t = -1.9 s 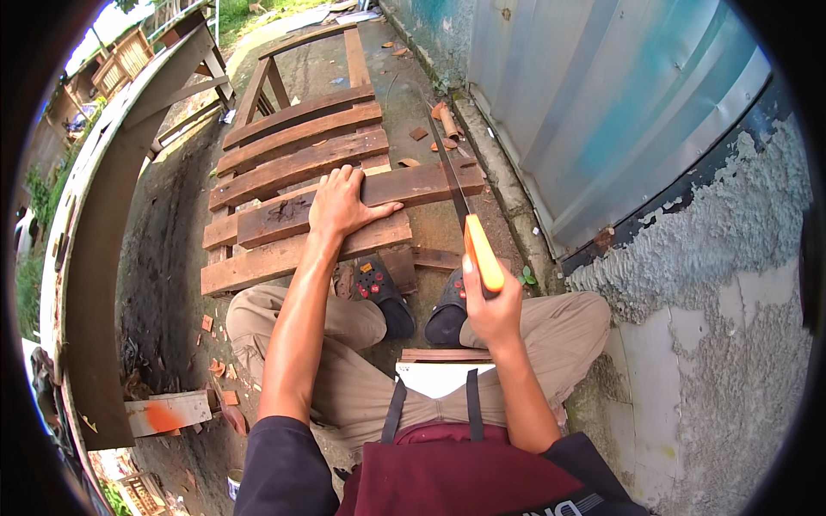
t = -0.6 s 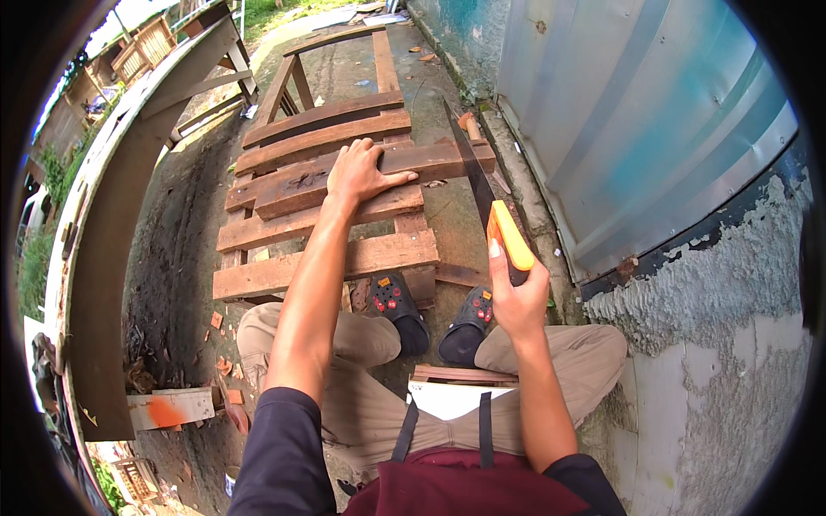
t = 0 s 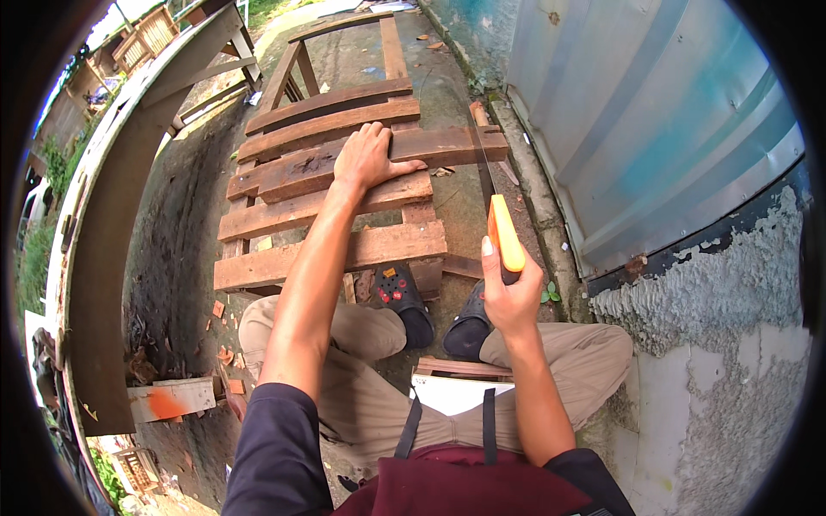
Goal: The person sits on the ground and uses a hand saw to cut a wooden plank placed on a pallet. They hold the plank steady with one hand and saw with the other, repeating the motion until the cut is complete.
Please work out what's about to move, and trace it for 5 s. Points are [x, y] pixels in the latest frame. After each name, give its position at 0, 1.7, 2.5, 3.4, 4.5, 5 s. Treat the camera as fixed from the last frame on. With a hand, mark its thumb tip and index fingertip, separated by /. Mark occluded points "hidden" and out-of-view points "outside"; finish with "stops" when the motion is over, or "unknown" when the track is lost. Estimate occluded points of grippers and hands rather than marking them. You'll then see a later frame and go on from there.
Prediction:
hand saw with orange and yellow handle: [492, 193] [516, 217] [532, 254] [512, 303] [504, 227] [505, 240]
dark brown wooden plank: [383, 156] [386, 161] [390, 140] [399, 204] [405, 208] [408, 210]
left hand: [420, 166]/[387, 138] [431, 172]/[391, 142] [410, 160]/[381, 120] [444, 207]/[413, 180] [452, 169]/[430, 188] [453, 168]/[433, 189]
right hand: [486, 243]/[486, 250] [529, 263]/[520, 271] [546, 367]/[548, 371] [504, 388]/[506, 392] [504, 297]/[504, 306] [507, 311]/[507, 315]

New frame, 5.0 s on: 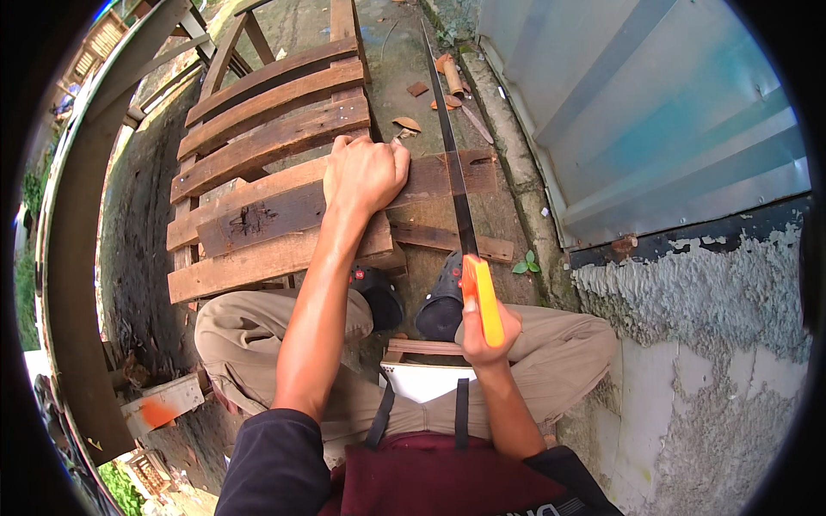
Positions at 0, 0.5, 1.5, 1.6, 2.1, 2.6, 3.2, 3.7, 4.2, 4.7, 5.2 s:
hand saw with orange and yellow handle: [465, 226] [462, 239] [478, 289] [474, 234] [472, 250] [472, 278] [462, 237] [463, 257] [464, 272] [466, 285] [475, 272]
right hand: [468, 309]/[468, 313] [471, 335]/[469, 335] [477, 372]/[473, 368] [472, 331]/[470, 332] [479, 344]/[476, 349] [475, 366]/[473, 372] [466, 334]/[466, 338] [466, 346]/[469, 349] [471, 362]/[475, 366] [466, 363]/[467, 369] [474, 359]/[476, 362]

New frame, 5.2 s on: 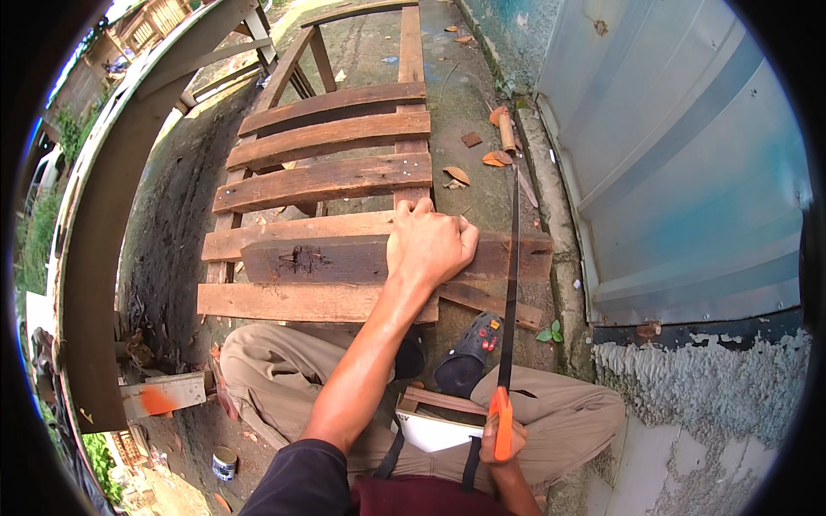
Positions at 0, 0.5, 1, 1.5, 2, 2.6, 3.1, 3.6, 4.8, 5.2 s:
hand saw with orange and yellow handle: [507, 342] [511, 325] [508, 306] [509, 302] [506, 295] [507, 308] [506, 296] [506, 288] [475, 295] [482, 289]
dark brown wooden plank: [398, 258] [399, 260] [400, 256] [401, 256] [400, 257] [402, 260] [402, 259] [399, 258] [376, 254] [375, 243]
left hand: [464, 222]/[449, 235] [465, 228]/[448, 239] [462, 221]/[448, 230] [463, 226]/[447, 234] [464, 223]/[449, 232] [462, 227]/[442, 239] [461, 221]/[438, 235] [462, 224]/[445, 236] [431, 215]/[419, 208] [447, 201]/[419, 202]
right hand: [491, 423]/[492, 426] [489, 411]/[489, 416] [489, 398]/[491, 402] [492, 397]/[492, 402] [487, 389]/[488, 387] [487, 402]/[486, 406] [488, 386]/[489, 390] [487, 382]/[488, 387] [458, 373]/[464, 384] [461, 360]/[467, 370]

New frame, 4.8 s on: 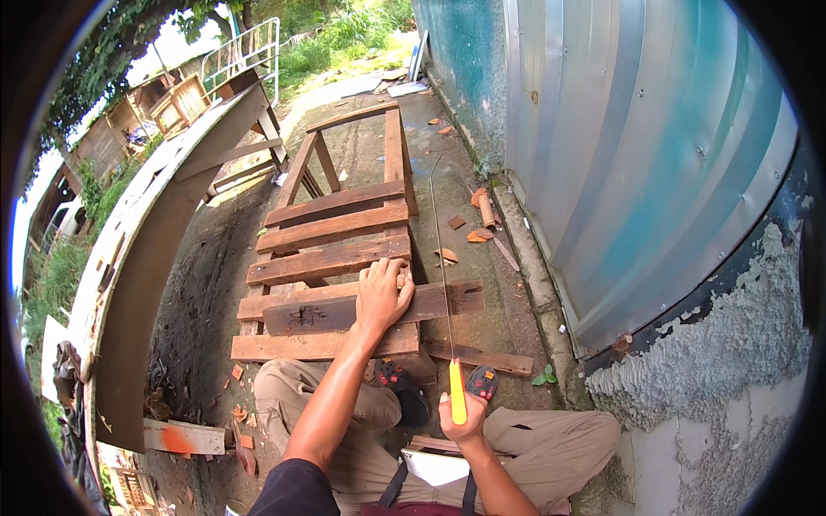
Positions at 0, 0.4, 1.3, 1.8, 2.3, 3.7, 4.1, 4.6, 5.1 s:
hand saw with orange and yellow handle: [450, 333] [457, 330] [466, 364] [465, 361] [466, 362] [442, 312] [418, 283] [429, 294] [457, 322]
dark brown wooden plank: [374, 310] [375, 304] [373, 304] [372, 303] [371, 313] [373, 318] [371, 324] stops
left hand: [412, 278]/[404, 274] [424, 267]/[406, 272] [434, 288]/[416, 275] [440, 312]/[420, 272] [434, 295]/[419, 280] [444, 303]/[418, 295] [451, 316]/[425, 304] [451, 316]/[430, 296] [418, 321]/[390, 291]
right hand: [444, 396]/[450, 406] [448, 390]/[455, 399] [460, 423]/[469, 425] [464, 421]/[470, 426] [467, 421]/[469, 424] [450, 279]/[472, 321] [440, 247]/[450, 279] [460, 270]/[471, 302] [480, 360]/[481, 364]

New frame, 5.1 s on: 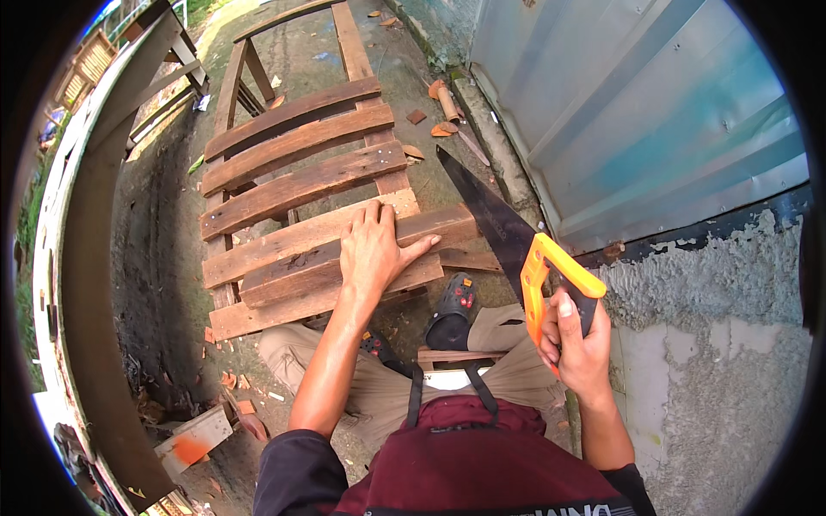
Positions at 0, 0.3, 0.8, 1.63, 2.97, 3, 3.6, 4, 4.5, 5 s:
hand saw with orange and yellow handle: [521, 255] [522, 241] [498, 217] [505, 238] [508, 256] [506, 256] [515, 245] [486, 265] [468, 281] [475, 280]
dark brown wooden plank: [368, 254] [369, 249] [373, 252] [367, 251] [376, 250] [376, 251] [369, 244] [373, 228] [382, 236] [380, 236]
left hand: [429, 241]/[387, 209] [431, 239]/[395, 217] [433, 238]/[393, 221] [435, 245]/[390, 218] [439, 249]/[385, 220] [439, 249]/[385, 220] [431, 241]/[384, 212] [420, 239]/[380, 199] [417, 197]/[392, 205] [415, 185]/[382, 206]
right hand: [560, 300]/[551, 299] [562, 272]/[552, 281] [512, 251]/[519, 258] [536, 288]/[532, 281] [522, 303]/[522, 312] [523, 304]/[524, 315] [543, 289]/[543, 304] [504, 339]/[498, 345] [464, 352]/[470, 349] [478, 348]/[483, 350]

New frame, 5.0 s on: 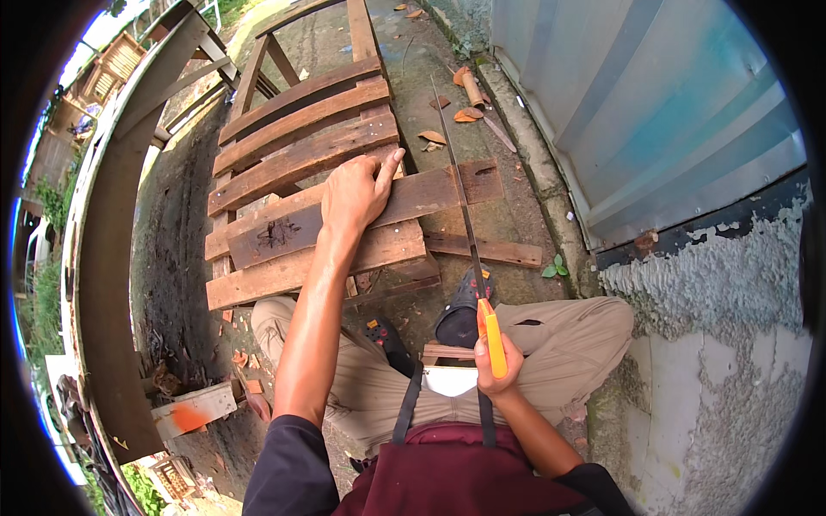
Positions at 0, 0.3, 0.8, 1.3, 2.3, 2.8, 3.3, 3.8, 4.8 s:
hand saw with orange and yellow handle: [476, 264] [476, 264] [483, 252] [485, 245] [488, 272] [488, 292] [490, 300] [490, 304] [489, 278]
left hand: [401, 154]/[373, 180] [402, 156]/[375, 163] [394, 162]/[376, 173] [395, 165]/[383, 169] [392, 164]/[383, 166] [393, 165]/[379, 168] stops
right hand: [474, 343]/[480, 347] [471, 344]/[479, 351] [482, 329]/[489, 340] [485, 318]/[490, 328] [490, 350]/[494, 353] [495, 370]/[500, 371] [499, 375]/[500, 365] [495, 384]/[496, 381] [492, 362]/[493, 362]

